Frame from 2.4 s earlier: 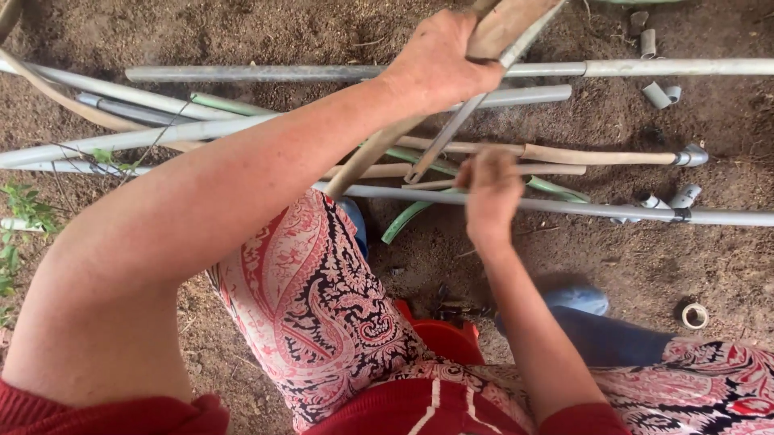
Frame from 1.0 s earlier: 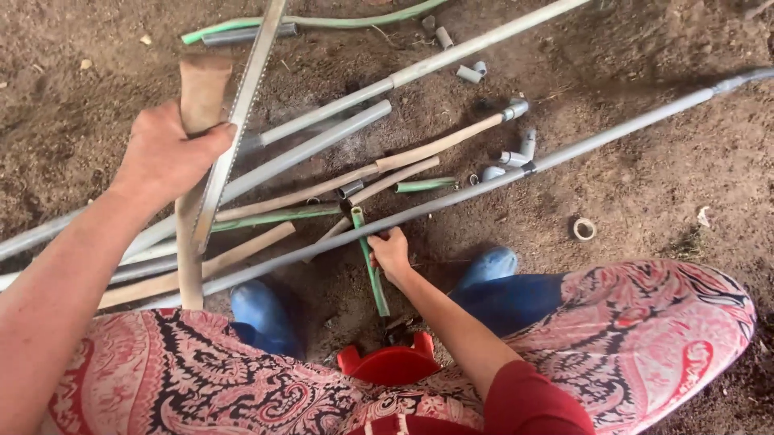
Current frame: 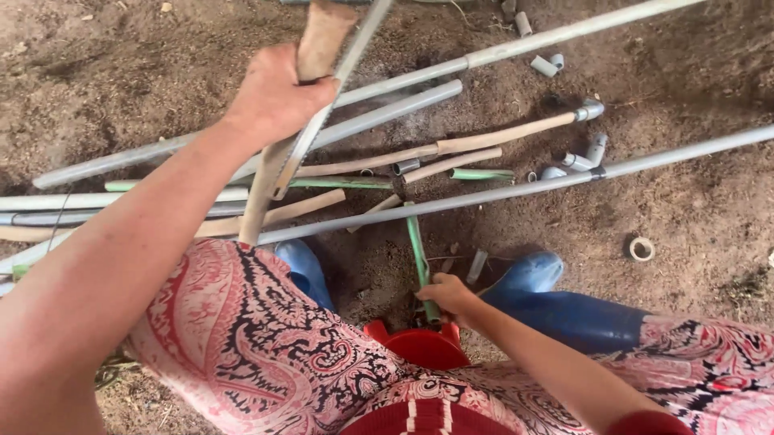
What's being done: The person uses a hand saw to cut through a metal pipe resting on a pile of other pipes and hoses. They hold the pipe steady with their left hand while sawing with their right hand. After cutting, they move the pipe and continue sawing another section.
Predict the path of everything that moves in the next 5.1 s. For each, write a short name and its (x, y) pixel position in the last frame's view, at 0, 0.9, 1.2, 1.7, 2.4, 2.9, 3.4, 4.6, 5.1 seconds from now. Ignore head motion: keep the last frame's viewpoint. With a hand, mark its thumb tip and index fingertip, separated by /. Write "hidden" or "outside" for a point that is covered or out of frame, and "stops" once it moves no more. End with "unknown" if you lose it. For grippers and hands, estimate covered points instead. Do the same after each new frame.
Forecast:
hand saw blade: (333, 87) (341, 79) (352, 74) (420, 52) (669, 232) (544, 230) (458, 169) (427, 183) (407, 134)
flattened bent tan hose: (285, 133) (288, 130) (292, 140) (366, 57) (320, 41) (306, 118) (316, 119) (304, 116) (311, 120)
short curved green hose: (421, 262) (557, 206) stops
short grey pipe piece: (478, 266) (495, 254) (497, 242) stops
left hand: (328, 100)/(322, 88) (329, 100)/(322, 94) (335, 104)/(323, 92) (379, 83)/(372, 60) (454, 54)/(450, 57) (365, 112)/(365, 107) (373, 112)/(374, 106) (364, 115)/(359, 90) (360, 112)/(363, 101)
right hand: (420, 298)/(424, 298) (478, 271)/(483, 256) (509, 218)/(513, 209) (364, 128)/(355, 131) (587, 185)/(605, 189) (507, 253)/(502, 234) (442, 196)/(445, 180) (436, 229)/(437, 214) (420, 189)/(423, 159)

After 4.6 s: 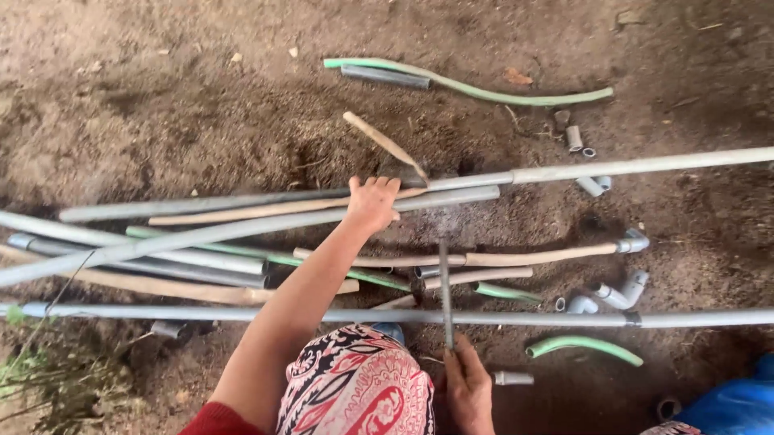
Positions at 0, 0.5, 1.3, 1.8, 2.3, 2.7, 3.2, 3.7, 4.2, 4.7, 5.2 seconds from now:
hand saw blade: (446, 300) (437, 249) (427, 250) (429, 256) (435, 248) (431, 247) (426, 249) (428, 241) (425, 239) (427, 238) (427, 226)
left hand: (396, 214)/(396, 187) (393, 212)/(399, 199) (413, 219)/(407, 199) (418, 239)/(408, 195) (413, 228)/(403, 206) (410, 224)/(403, 207) (409, 224)/(403, 206) (412, 224)/(404, 205) (408, 224)/(403, 205) stops
right hand: (447, 356)/(450, 337) (438, 312)/(448, 280) (433, 311)/(439, 279) (436, 318)/(441, 286) (440, 311)/(446, 279) (437, 312)/(442, 281) (431, 304)/(435, 270) (437, 296)/(438, 267) (429, 294)/(432, 262) (432, 291)/(434, 262) (439, 279)/(435, 252)

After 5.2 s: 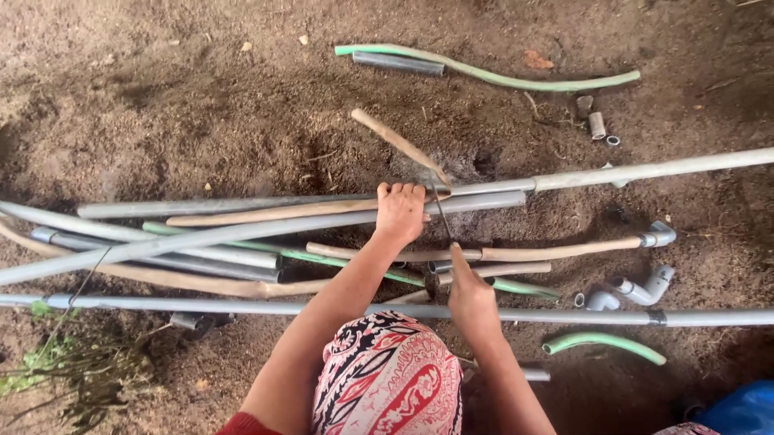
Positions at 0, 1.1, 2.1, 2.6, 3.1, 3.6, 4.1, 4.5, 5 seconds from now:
hand saw blade: (445, 224) (440, 230) (443, 220) (437, 226) (441, 228) (442, 221) (437, 208) (436, 207) (437, 220)
right hand: (458, 278)/(454, 250) (447, 287)/(450, 254) (454, 275)/(453, 248) (450, 284)/(447, 257) (453, 285)/(451, 255) (453, 279)/(450, 253) (450, 264)/(444, 235) (451, 268)/(445, 238) (453, 287)/(447, 256)

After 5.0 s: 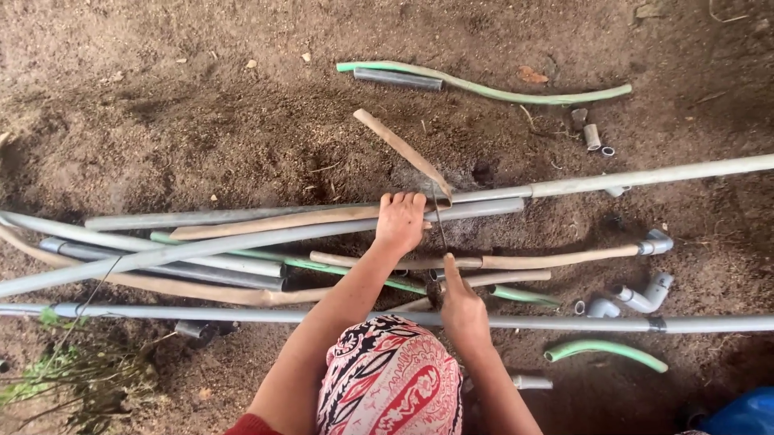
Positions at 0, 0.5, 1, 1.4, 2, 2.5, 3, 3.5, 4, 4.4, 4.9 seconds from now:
right hand: (456, 294)/(451, 263) (459, 292)/(455, 256) (459, 298)/(452, 264) (457, 295)/(452, 262) (454, 276)/(448, 244) (451, 282)/(445, 248) (448, 290)/(444, 255) (452, 285)/(449, 249) (448, 288)/(443, 258) (451, 281)/(446, 250) (455, 285)/(451, 257)

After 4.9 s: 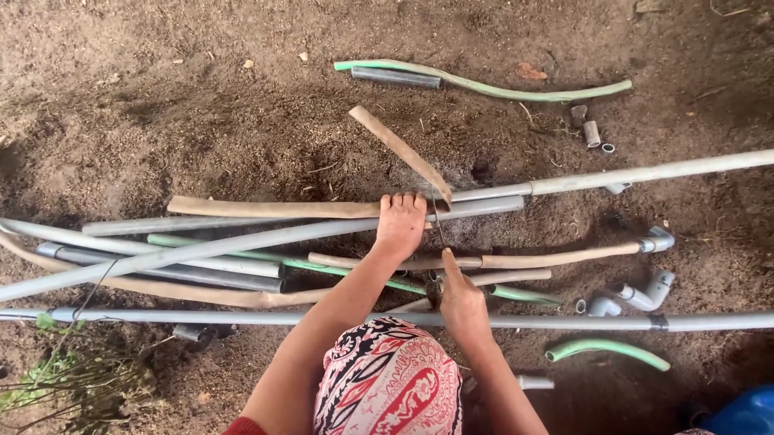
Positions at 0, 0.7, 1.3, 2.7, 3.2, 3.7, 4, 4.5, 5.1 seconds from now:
hand saw blade: (438, 226) (446, 233) (443, 225) (446, 217) (446, 228) (450, 243) (446, 225) (448, 240) (448, 240)
right hand: (453, 285)/(449, 257) (456, 290)/(451, 261) (449, 278)/(445, 246) (447, 265)/(446, 238) (451, 281)/(447, 253) (456, 300)/(456, 269) (453, 284)/(449, 254) (459, 297)/(458, 265) (460, 309)/(461, 269)

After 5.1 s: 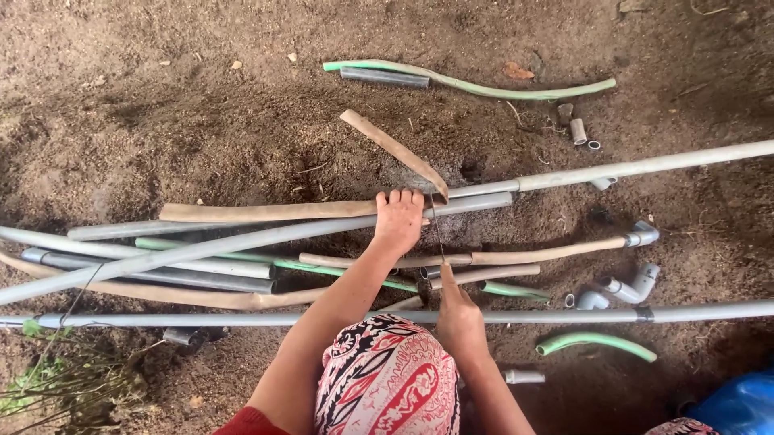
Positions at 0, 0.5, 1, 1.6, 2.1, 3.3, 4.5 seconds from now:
hand saw blade: (438, 236) (438, 234) (436, 216) (435, 222) (437, 238) (433, 227) (434, 236)
right hand: (451, 303)/(450, 263) (448, 288)/(443, 261) (443, 265)/(439, 238) (442, 275)/(443, 248) (444, 289)/(446, 261) (435, 273)/(433, 246) (440, 290)/(437, 259)

